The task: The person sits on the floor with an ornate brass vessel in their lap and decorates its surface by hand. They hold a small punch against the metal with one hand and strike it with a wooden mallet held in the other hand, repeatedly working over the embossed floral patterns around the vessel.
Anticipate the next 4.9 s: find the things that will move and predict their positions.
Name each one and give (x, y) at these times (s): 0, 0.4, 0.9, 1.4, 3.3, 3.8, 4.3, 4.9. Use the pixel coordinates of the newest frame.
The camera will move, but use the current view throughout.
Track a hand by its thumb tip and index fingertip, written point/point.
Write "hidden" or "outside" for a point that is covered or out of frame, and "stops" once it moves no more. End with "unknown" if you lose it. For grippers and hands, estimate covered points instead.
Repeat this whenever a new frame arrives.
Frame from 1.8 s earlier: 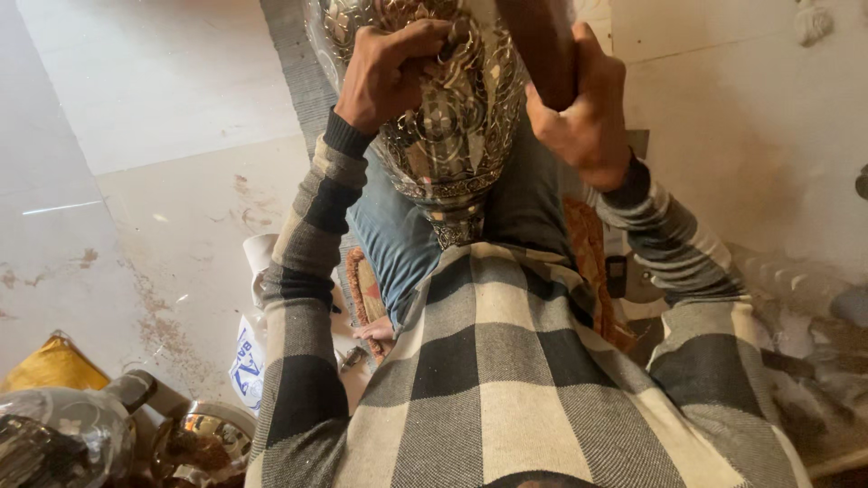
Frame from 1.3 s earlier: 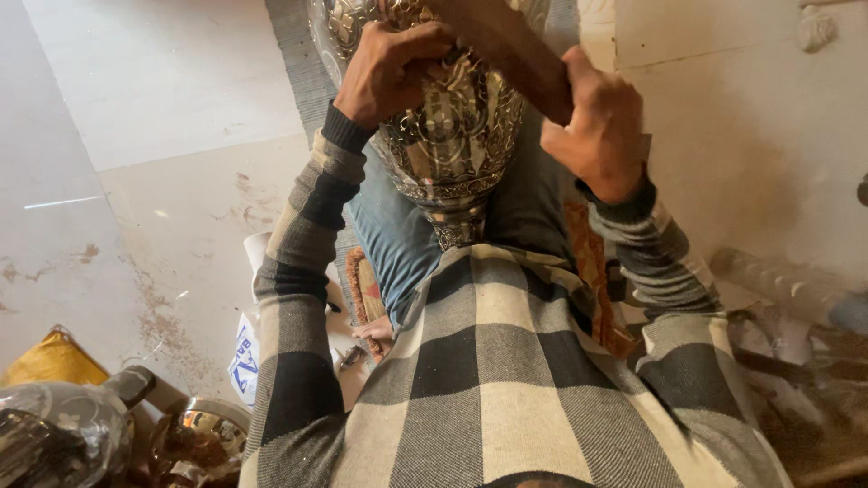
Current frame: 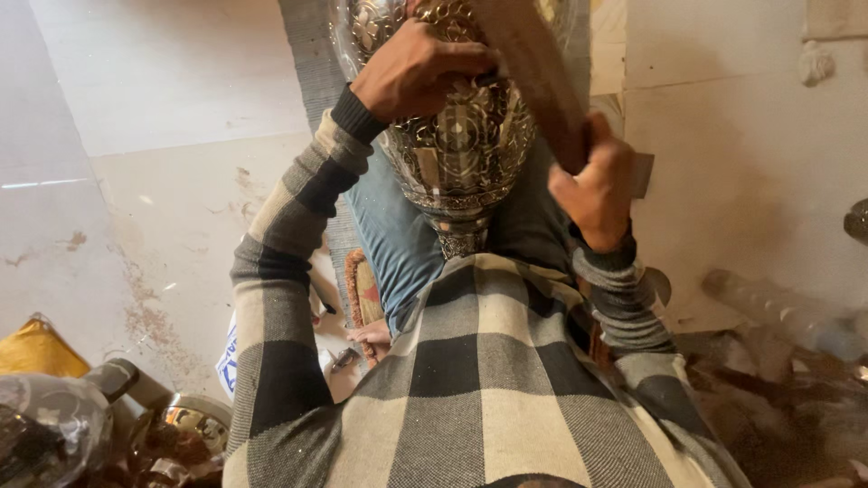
flat wooden mallet stick: (536, 70) (545, 75) (566, 84) (546, 143) (540, 97) (535, 92) (530, 95) (513, 94)
small metal punch: (484, 77) (490, 80) (491, 72) (308, 189) hidden hidden (464, 62) (458, 75)
left hand: (468, 63)/(497, 59) (463, 71)/(501, 65) (466, 65)/(493, 61) (331, 189)/(311, 180) unknown
right hand: (552, 162)/(569, 148) (554, 171)/(582, 135) (555, 183)/(597, 157) (506, 221)/(520, 208) (551, 128)/(562, 115) (543, 120)/(553, 106) (539, 123)/(555, 128) (528, 145)/(547, 132)

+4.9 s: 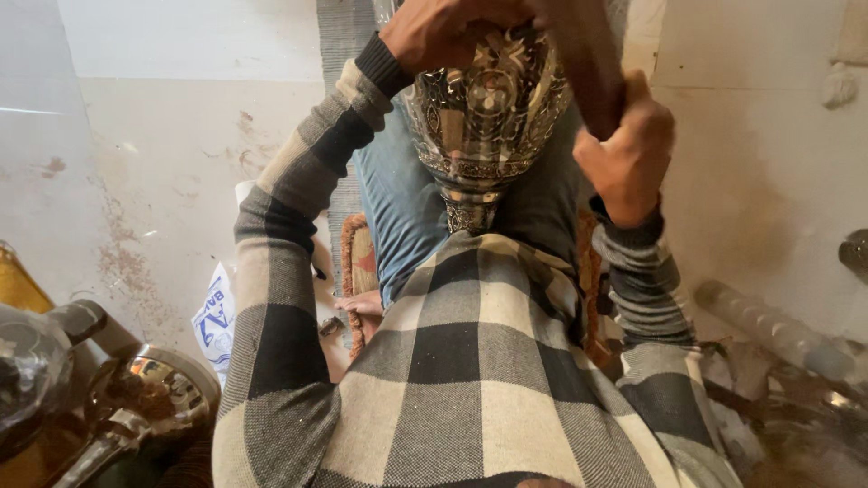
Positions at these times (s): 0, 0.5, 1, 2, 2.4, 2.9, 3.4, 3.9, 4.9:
flat wooden mallet stick: (586, 54) (602, 54) (610, 56) (610, 72) (717, 23) (645, 21) (603, 24) (704, 34) (622, 14)
small metal punch: (526, 30) (536, 33) (541, 38) (533, 27) (535, 21) (537, 25) (525, 17) (526, 18) (515, 16)
left hand: (476, 36)/(519, 12) (479, 23)/(533, 12) (505, 28)/(542, 23) (502, 19)/(530, 12) (501, 17)/(533, 8) (495, 14)/(537, 4) outside outside/(527, 1) (476, 0)/(511, 11)
right hand: (590, 112)/(614, 99) (585, 118)/(618, 112) (588, 128)/(617, 120) (555, 163)/(594, 167) (610, 122)/(658, 101) (596, 119)/(614, 116) (570, 129)/(593, 130) (571, 133)/(596, 127) (552, 129)/(569, 134)

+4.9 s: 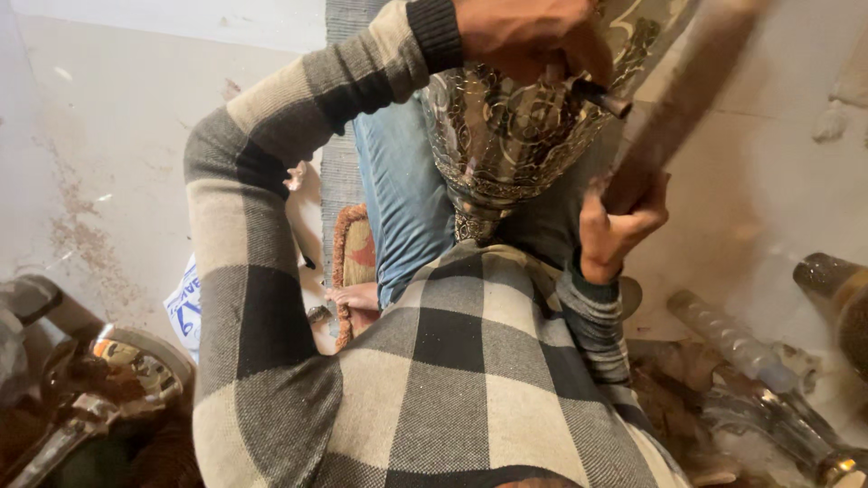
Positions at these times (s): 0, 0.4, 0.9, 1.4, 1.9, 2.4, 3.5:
flat wooden mallet stick: (681, 98) (658, 125) (631, 188) (673, 122) (657, 88) (704, 64) (763, 96)
small metal punch: (599, 98) (598, 97) (595, 99) (611, 4) (598, 56) (607, 57) (610, 75)
left hand: (564, 74)/(597, 94) (572, 69)/(603, 86) (572, 75)/(610, 84) (550, 49)/(587, 25) (555, 48)/(585, 37) (562, 54)/(601, 50) (567, 58)/(590, 64)
right hand: (601, 183)/(614, 188) (600, 188)/(617, 195) (595, 189)/(614, 194) (570, 194)/(585, 194) (590, 175)/(621, 178) (652, 149)/(673, 148) (624, 175)/(651, 170)

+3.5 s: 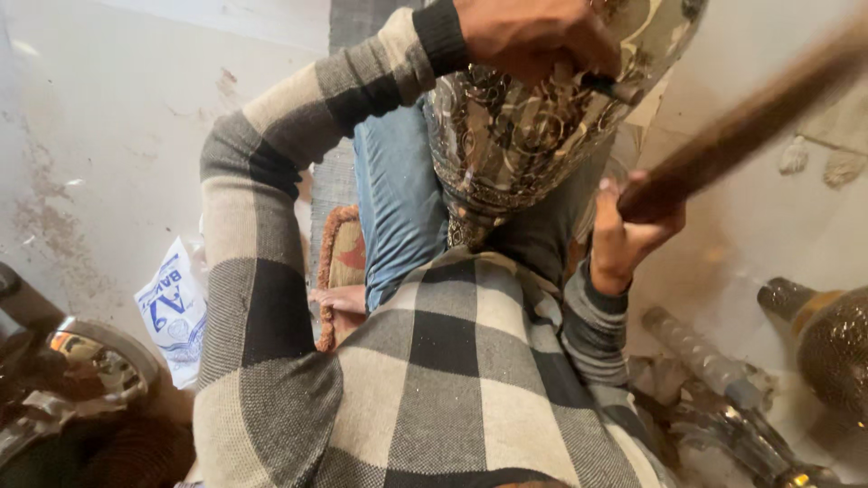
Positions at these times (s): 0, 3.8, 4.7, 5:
flat wooden mallet stick: (746, 119) (699, 96) (692, 89) (657, 82)
small metal punch: (610, 88) hidden (598, 51) (597, 59)
right hand: (615, 185)/(640, 181) (653, 116)/(678, 96) (648, 136)/(672, 134) (652, 140)/(674, 137)

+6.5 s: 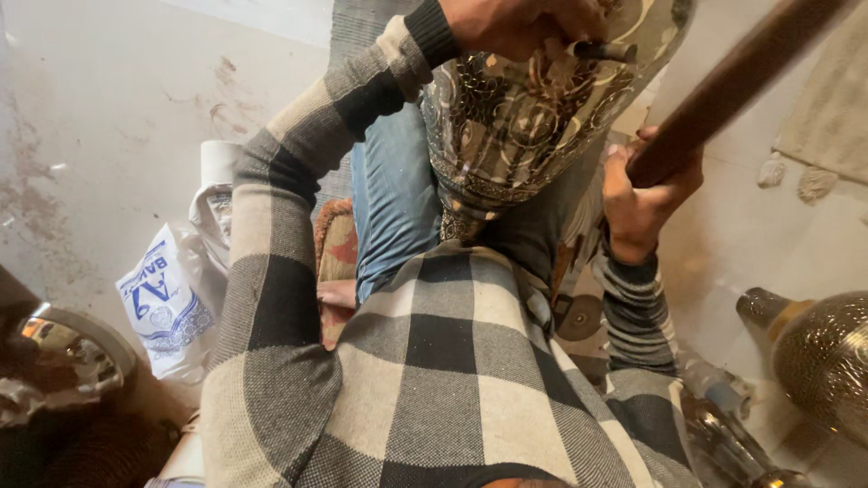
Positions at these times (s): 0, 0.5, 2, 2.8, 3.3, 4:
flat wooden mallet stick: (732, 81) (683, 82) (730, 62) (651, 79) (718, 107) (740, 175)
small metal punch: (604, 52) (597, 52) (594, 41) (588, 53) (583, 64) (582, 60)
left hand: (576, 43)/(597, 42) (560, 46)/(590, 30) (547, 31)/(604, 22) (540, 38)/(595, 30) (538, 33)/(599, 37) (531, 30)/(587, 44)
right hand: (625, 151)/(654, 141) (604, 162)/(632, 148) (640, 134)/(672, 119) (606, 161)/(631, 161) (599, 163)/(612, 169) (588, 167)/(611, 173)

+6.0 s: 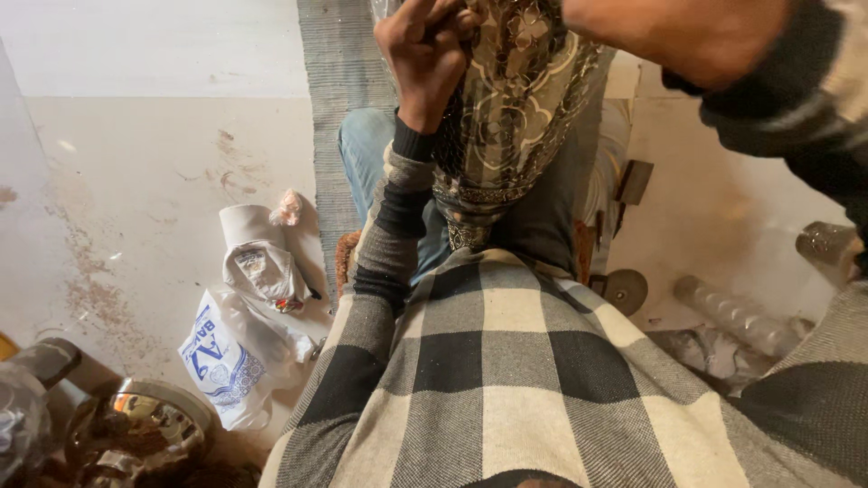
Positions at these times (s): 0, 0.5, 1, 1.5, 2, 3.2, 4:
flat wooden mallet stick: hidden hidden hidden (699, 50) hidden (689, 40) (610, 27)
left hand: (449, 7)/outside (451, 4)/outside (448, 10)/outside (525, 21)/outside (518, 30)/outside (505, 40)/outside (497, 56)/(494, 5)

